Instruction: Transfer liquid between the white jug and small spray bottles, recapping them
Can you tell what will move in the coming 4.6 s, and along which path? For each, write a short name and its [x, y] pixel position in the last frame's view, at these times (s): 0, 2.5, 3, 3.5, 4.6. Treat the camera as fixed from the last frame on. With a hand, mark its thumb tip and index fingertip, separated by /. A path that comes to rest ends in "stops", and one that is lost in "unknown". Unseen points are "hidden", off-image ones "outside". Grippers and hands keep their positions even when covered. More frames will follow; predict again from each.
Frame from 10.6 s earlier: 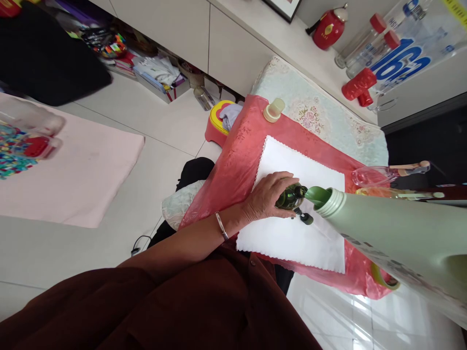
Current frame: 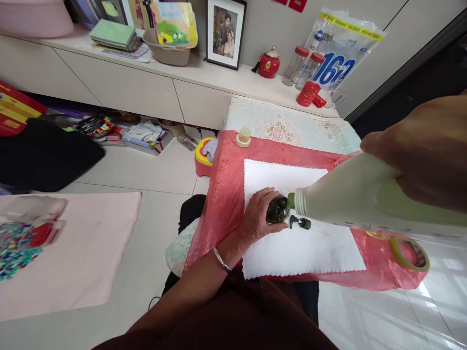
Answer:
white detergent jug with green spout: hidden hidden [433, 145] [374, 168] [375, 176]
left hand: [289, 227]/[279, 194] [289, 227]/[278, 193] [288, 228]/[276, 192] [287, 228]/[272, 191] [286, 228]/[269, 189]

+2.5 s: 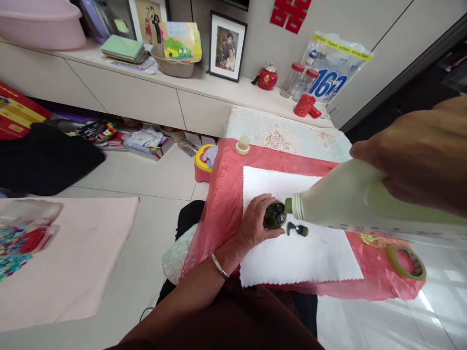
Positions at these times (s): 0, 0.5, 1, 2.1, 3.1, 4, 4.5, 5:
white detergent jug with green spout: hidden [395, 160] [360, 176] [359, 182] stops
dark green round bottle: [274, 216] [274, 215] [272, 214] [271, 214] [271, 208] [286, 224] [283, 223] [283, 222]
black pump cap with tube: [298, 229] [298, 229] [298, 229] [298, 229] [331, 230] [380, 218] [306, 212] [299, 213]
left hand: [287, 234]/[276, 199] [286, 234]/[274, 199] [285, 234]/[270, 198] [284, 234]/[267, 196] [284, 227]/[263, 188] [300, 247]/[280, 205] [298, 246]/[279, 204] [296, 244]/[278, 205]

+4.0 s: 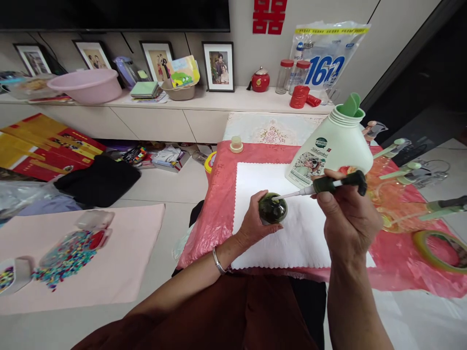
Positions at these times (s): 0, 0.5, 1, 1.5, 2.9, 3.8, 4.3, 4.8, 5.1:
black pump cap with tube: [336, 183] [281, 193] [278, 195] [277, 194] [282, 195] [280, 196] [277, 195] [276, 192] [275, 191]
right hand: [319, 191]/[328, 171] [277, 199]/[274, 192] [270, 200]/[278, 197] [277, 201]/[272, 195] [275, 203]/[299, 172] [278, 203]/[299, 172] [276, 203]/[296, 172] [272, 204]/[290, 173] [273, 204]/[286, 176]

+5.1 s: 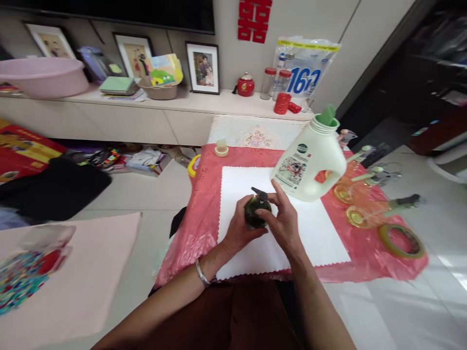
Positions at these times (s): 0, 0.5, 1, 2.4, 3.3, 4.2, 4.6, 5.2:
white detergent jug with green spout: [311, 161] [311, 161] [311, 161] [298, 162] [285, 162] stops
dark green round bottle: [256, 213] [258, 213] [328, 216] [329, 220] stops
black pump cap with tube: [260, 195] [269, 196] [358, 203] [361, 207] stops
left hand: [269, 231]/[251, 197] [269, 234]/[249, 194] [269, 230]/[254, 198] [257, 225]/[266, 215] [256, 224]/[265, 205] [242, 230]/[251, 203] [239, 230]/[253, 206] [238, 230]/[253, 207]
right hand: [259, 208]/[271, 180] [266, 208]/[278, 182] [347, 209]/[378, 193] [321, 167]/[321, 149] [284, 222]/[289, 204] [283, 241]/[301, 210] [282, 242]/[294, 209] [282, 243]/[293, 210]

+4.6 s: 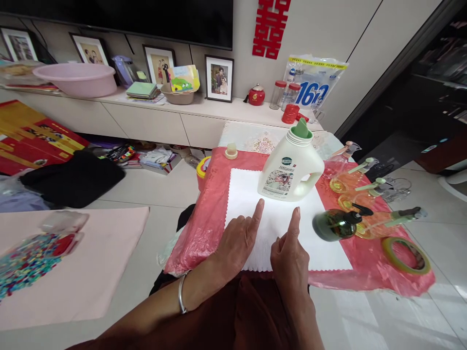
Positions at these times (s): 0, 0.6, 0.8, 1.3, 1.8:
left hand: [244, 227]/[260, 204] [244, 228]/[260, 205] [244, 228]/[260, 205] [246, 229]/[262, 212] [258, 232]/[271, 222]
right hand: [285, 242]/[298, 210] [285, 243]/[296, 212] [285, 243]/[296, 211] [313, 243]/[326, 234] [320, 222]/[365, 222]

